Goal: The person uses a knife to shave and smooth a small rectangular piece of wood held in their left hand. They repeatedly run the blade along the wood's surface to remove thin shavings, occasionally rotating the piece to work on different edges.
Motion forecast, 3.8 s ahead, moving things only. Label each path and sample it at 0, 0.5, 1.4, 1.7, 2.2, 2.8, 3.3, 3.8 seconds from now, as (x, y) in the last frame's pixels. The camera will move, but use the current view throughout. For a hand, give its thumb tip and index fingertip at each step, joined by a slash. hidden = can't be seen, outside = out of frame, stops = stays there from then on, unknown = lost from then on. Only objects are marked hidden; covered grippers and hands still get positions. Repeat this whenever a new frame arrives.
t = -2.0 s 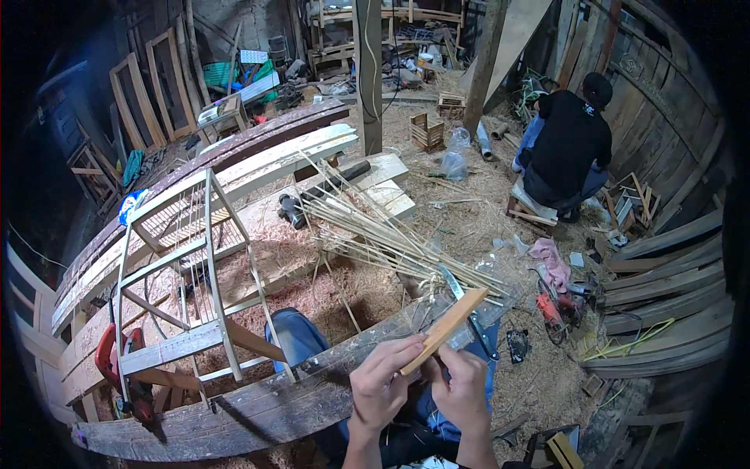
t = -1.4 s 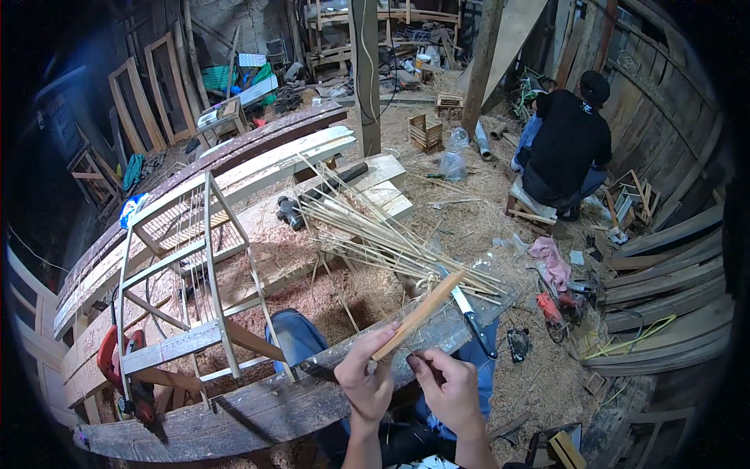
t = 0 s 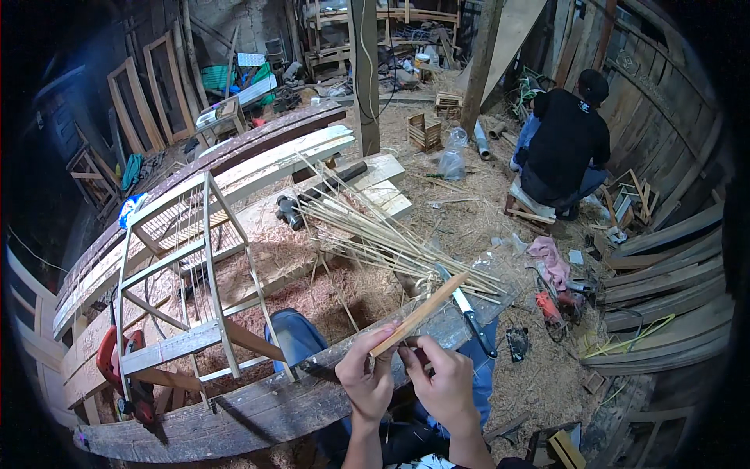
flat rectangular wood piece: (420, 314) (414, 321) (393, 315) (396, 302) (405, 318) (402, 316) (399, 312) (407, 316)
left hand: (394, 343)/(389, 329) (394, 346)/(387, 332) (377, 346)/(364, 338) (386, 343)/(372, 340) (389, 340)/(376, 334) (386, 345)/(366, 343) (383, 346)/(364, 343) (388, 345)/(371, 342)
right hand: (404, 352)/(413, 352) (410, 357)/(416, 358) (401, 353)/(398, 346) (398, 351)/(401, 341) (414, 345)/(411, 344) (397, 355)/(392, 357) (398, 357)/(407, 346) (411, 352)/(409, 353)

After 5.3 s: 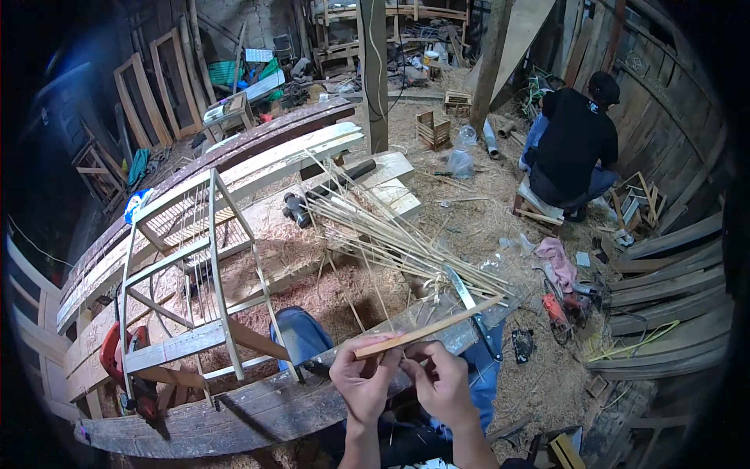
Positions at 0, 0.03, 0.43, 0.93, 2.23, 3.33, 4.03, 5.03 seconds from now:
flat rectangular wood piece: (429, 329) (428, 330) (404, 311) (402, 351) (406, 359) (400, 374) (397, 374) (292, 323)
thin bamboo strip: (478, 375) (480, 374) (470, 381) hidden (410, 264) (433, 288) (518, 332) (453, 377)
left hand: (394, 349)/(378, 341) (394, 350)/(379, 341) (380, 342)/(364, 338) (396, 360)/(385, 351) (386, 365)/(401, 349) (398, 378)/(400, 362) (420, 389)/(396, 320) (383, 320)/(376, 307)
right hand: (405, 359)/(411, 354) (408, 358)/(414, 353) (414, 362)/(410, 361) (429, 344)/(436, 336) (401, 332)/(404, 333) (415, 336)/(416, 334) (424, 376)/(420, 369) (461, 384)/(461, 380)

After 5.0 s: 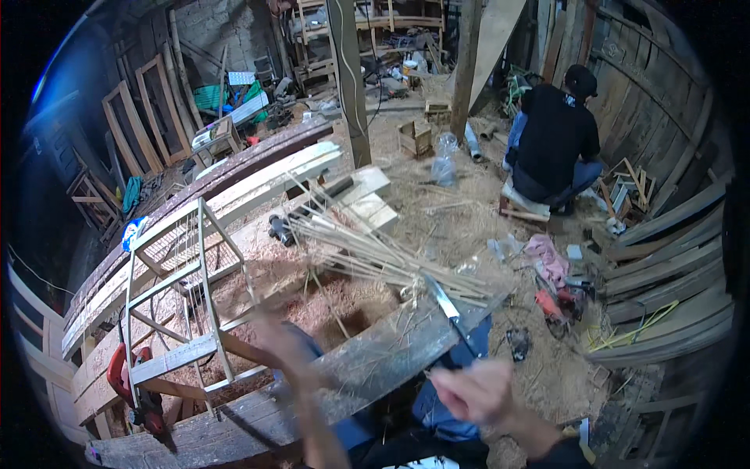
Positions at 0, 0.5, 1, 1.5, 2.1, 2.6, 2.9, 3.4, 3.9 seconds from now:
flat rectangular wood piece: (270, 328) (353, 322) (373, 329) (384, 338) (366, 359) stops
thin bamboo strip: (429, 375) (411, 345) (398, 332) (406, 327) (384, 348) (381, 353) (386, 351) (390, 354) (418, 371)
left hand: (360, 325)/(354, 314) (360, 324)/(353, 311) (385, 326)/(363, 303) (397, 342)/(382, 318) (370, 352)/(364, 346) (363, 354)/(359, 346) (361, 351)/(360, 344) (378, 353)/(377, 349) (408, 370)/(405, 360)
right hand: (438, 382)/(437, 378) (422, 346)/(426, 342) (405, 338)/(408, 332) (419, 337)/(417, 326) (401, 351)/(405, 343) (397, 356)/(401, 349) (403, 356)/(406, 350) (398, 362)/(399, 352) (422, 344)/(422, 342)

